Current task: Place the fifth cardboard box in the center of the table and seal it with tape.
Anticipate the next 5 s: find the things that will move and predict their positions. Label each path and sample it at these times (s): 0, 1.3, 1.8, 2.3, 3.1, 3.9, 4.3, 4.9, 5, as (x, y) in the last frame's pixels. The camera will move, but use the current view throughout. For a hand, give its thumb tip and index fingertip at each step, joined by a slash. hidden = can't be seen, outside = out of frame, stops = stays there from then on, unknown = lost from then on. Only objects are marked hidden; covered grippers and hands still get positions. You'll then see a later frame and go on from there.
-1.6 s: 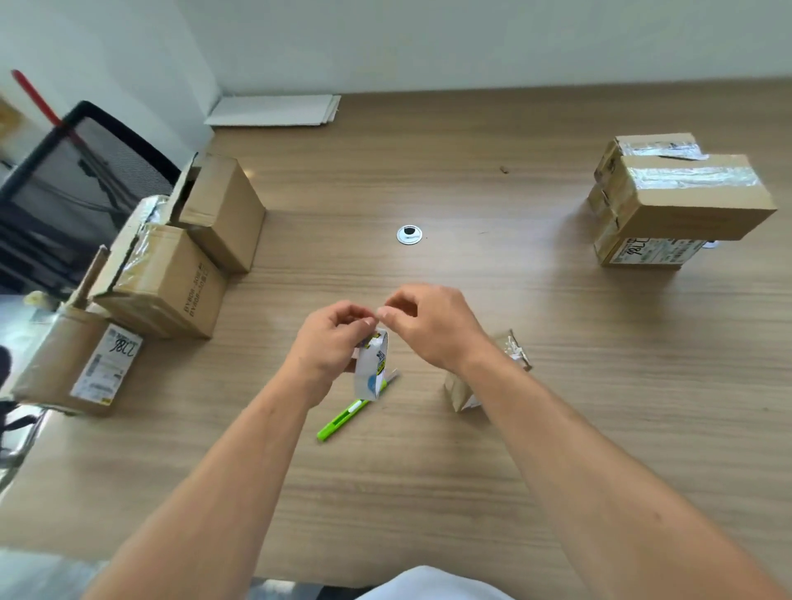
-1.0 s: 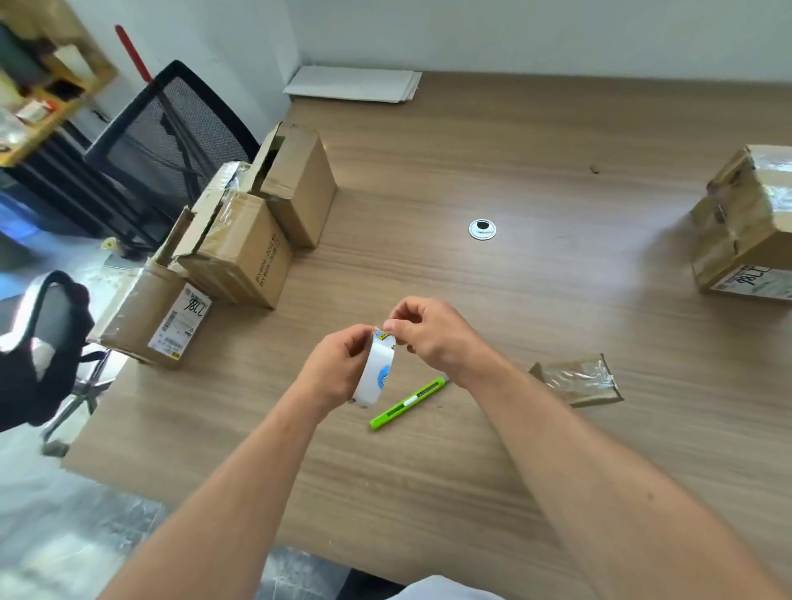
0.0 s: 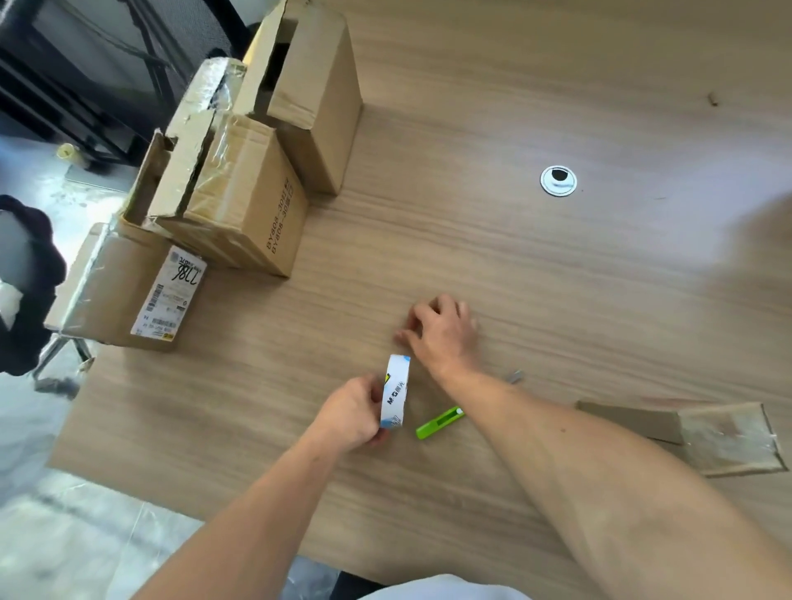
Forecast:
roll of clear tape with white core: (395, 391) (422, 418) stops
small flat cardboard box with white label: (693, 437) (693, 437) (693, 437) (695, 434) (687, 429) (676, 417) (611, 443) stops
left hand: (386, 412)/(387, 406) (446, 347)/(448, 337) (671, 384)/(649, 400) (695, 400)/(655, 417) (668, 388)/(679, 406) (576, 375)/(595, 377) (615, 428)/(561, 415) (563, 407)/(545, 438) (553, 403)/(539, 440)
right hand: (398, 332)/(416, 319) (503, 355)/(494, 362) (781, 375)/(753, 368) (730, 409)/(714, 399) (741, 402)/(707, 394) (745, 407)/(713, 402) (625, 433)/(673, 420) (651, 428)/(657, 446) (667, 434)/(683, 469)

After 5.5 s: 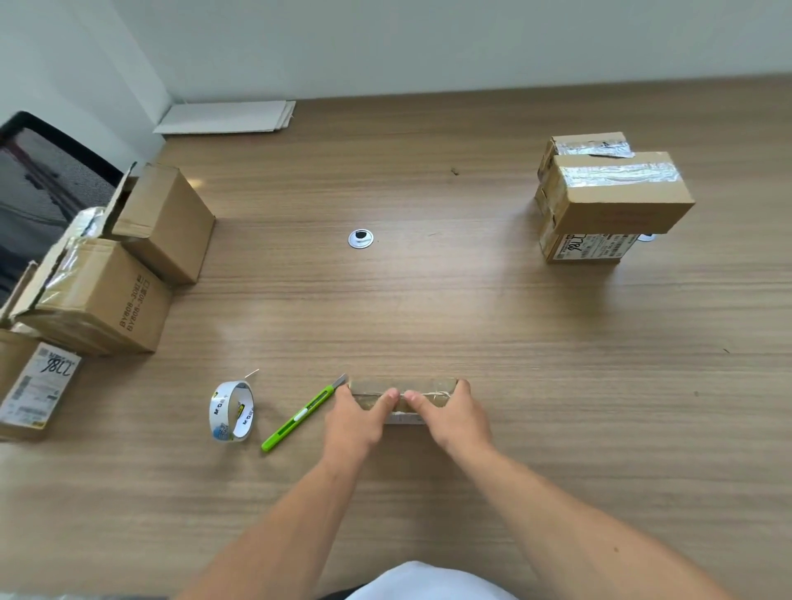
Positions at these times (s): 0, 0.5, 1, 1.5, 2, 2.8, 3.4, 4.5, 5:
small flat cardboard box with white label: (402, 403) (402, 400) (401, 400) (399, 398) (399, 399) (399, 398) (401, 400) (388, 366) (389, 370)
left hand: (392, 392)/(368, 401) (366, 383)/(367, 400) (352, 388)/(365, 398) (379, 383)/(360, 389) (357, 383)/(366, 400) (366, 385)/(360, 400) (354, 391)/(365, 402) (379, 350)/(375, 356) (367, 347)/(366, 345)
right hand: (407, 390)/(447, 391) (441, 387)/(459, 412) (444, 381)/(440, 396) (415, 383)/(446, 387) (443, 377)/(448, 410) (430, 379)/(445, 400) (434, 383)/(435, 395) (386, 355)/(404, 349) (412, 344)/(414, 361)

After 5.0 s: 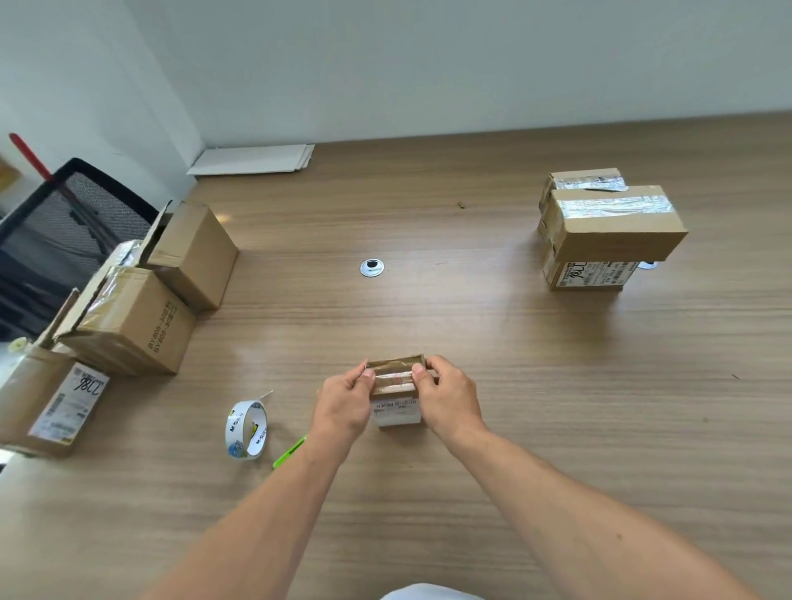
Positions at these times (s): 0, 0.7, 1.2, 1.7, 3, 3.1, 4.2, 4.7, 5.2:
small flat cardboard box with white label: (396, 390) (400, 393) (392, 387) (402, 421) (403, 422) (401, 421) (407, 427) (404, 417) (499, 375)
left hand: (375, 368)/(375, 367) (370, 386)/(377, 367) (345, 379)/(363, 365) (348, 406)/(356, 425) (370, 404)/(364, 423) (390, 411)/(365, 415) (356, 401)/(360, 424) (350, 412)/(362, 403) (452, 362)/(462, 360)
right hand: (418, 365)/(419, 381) (421, 376)/(417, 376) (428, 376)/(420, 358) (432, 404)/(447, 400) (431, 402)/(453, 421) (412, 404)/(448, 411) (461, 435)/(446, 430) (465, 407)/(450, 408) (556, 374)/(539, 375)

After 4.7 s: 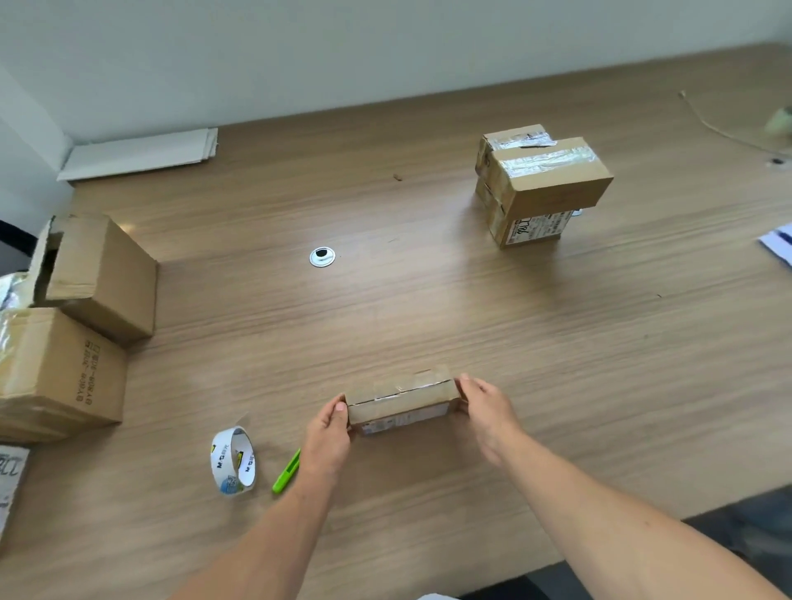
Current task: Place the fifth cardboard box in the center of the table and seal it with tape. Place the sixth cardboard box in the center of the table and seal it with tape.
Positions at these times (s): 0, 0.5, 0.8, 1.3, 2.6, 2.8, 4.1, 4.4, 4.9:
small flat cardboard box with white label: (400, 401) (478, 341) (527, 295) (548, 246) stops
left hand: (342, 410)/(350, 398) (437, 336)/(445, 332) (500, 295)/(514, 294) (540, 252)/(533, 238) (449, 347)/(430, 334) (399, 396)/(383, 383) (104, 575)/(113, 565) outside/(4, 596) outside
right hand: (457, 377)/(442, 381) (533, 326)/(517, 330) (582, 282)/(569, 287) (589, 243)/(582, 238) (483, 328)/(480, 332) (435, 366)/(432, 373) (152, 525)/(158, 549) (89, 522)/(88, 542) (1, 501)/(47, 483)

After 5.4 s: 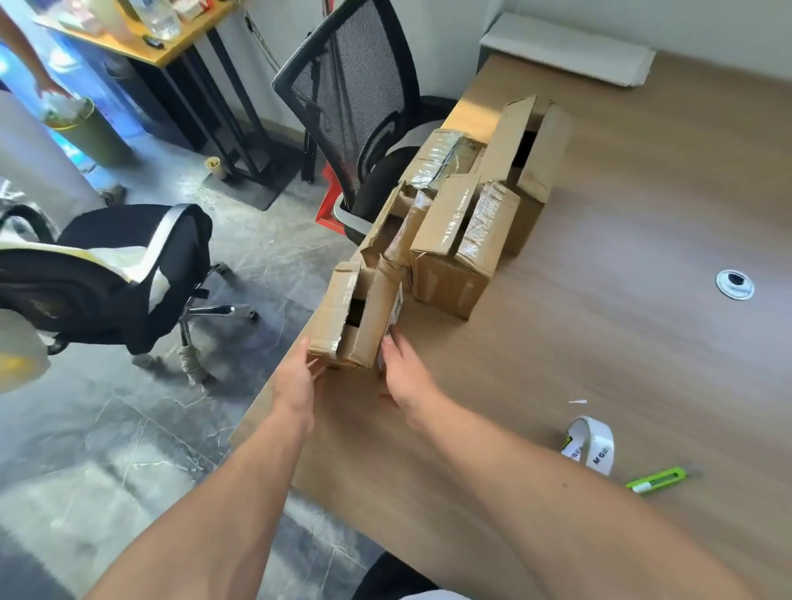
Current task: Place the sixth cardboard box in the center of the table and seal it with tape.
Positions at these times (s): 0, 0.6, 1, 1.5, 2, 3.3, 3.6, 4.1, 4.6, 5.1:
roll of clear tape with white core: (589, 445) (589, 445) (589, 445) (589, 445) (589, 445) (589, 445) (589, 445) (589, 445) (583, 440) (600, 405)
open-flap cardboard box with numbered label: (355, 315) (466, 385) (639, 368) outside outside outside outside outside stops
left hand: (310, 340)/(329, 336) (420, 431)/(447, 431) (583, 408)/(618, 410) (741, 432)/(751, 438) (759, 513)/(780, 517) (761, 481)/(769, 493) (769, 475)/(765, 487) (630, 404)/(589, 402) (578, 414)/(575, 439) (619, 401)/(600, 422)
right hand: (380, 331)/(383, 320) (514, 423)/(502, 397) (714, 424)/(673, 405) outside outside outside outside outside (591, 415)/(580, 430) (586, 382)/(588, 386)

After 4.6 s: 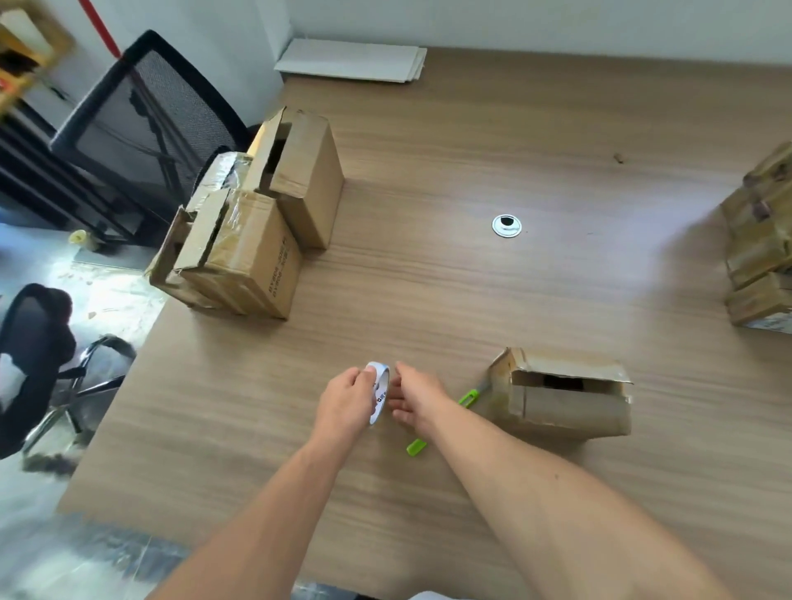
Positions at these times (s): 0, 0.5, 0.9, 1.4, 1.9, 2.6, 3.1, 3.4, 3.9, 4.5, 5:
roll of clear tape with white core: (377, 392) (383, 358) (428, 336) (589, 368) (569, 382) (573, 375) (619, 355) (588, 351) (561, 360) (572, 370) (560, 372)
open-flap cardboard box with numbered label: (561, 395) (561, 395) (561, 395) (561, 395) (552, 419) (560, 418) (574, 393) (568, 396) stops
left hand: (369, 371)/(366, 394) (374, 348)/(358, 371) (423, 317)/(408, 341) (609, 335)/(589, 357) (609, 354)/(599, 362) (617, 337)/(590, 357) (652, 325)/(625, 351) (623, 318)/(597, 340) (591, 332)/(571, 346) (609, 346)/(593, 355) (601, 350)/(590, 356)
right hand: (395, 369)/(385, 385) (383, 342)/(385, 345) (471, 281)/(465, 312) (635, 360)/(617, 368) (621, 378)/(603, 399) (641, 372)/(616, 383) (649, 350)/(638, 378) (638, 339)/(619, 356) (617, 354)/(595, 368) (628, 377)/(609, 386) (591, 375)/(574, 390)

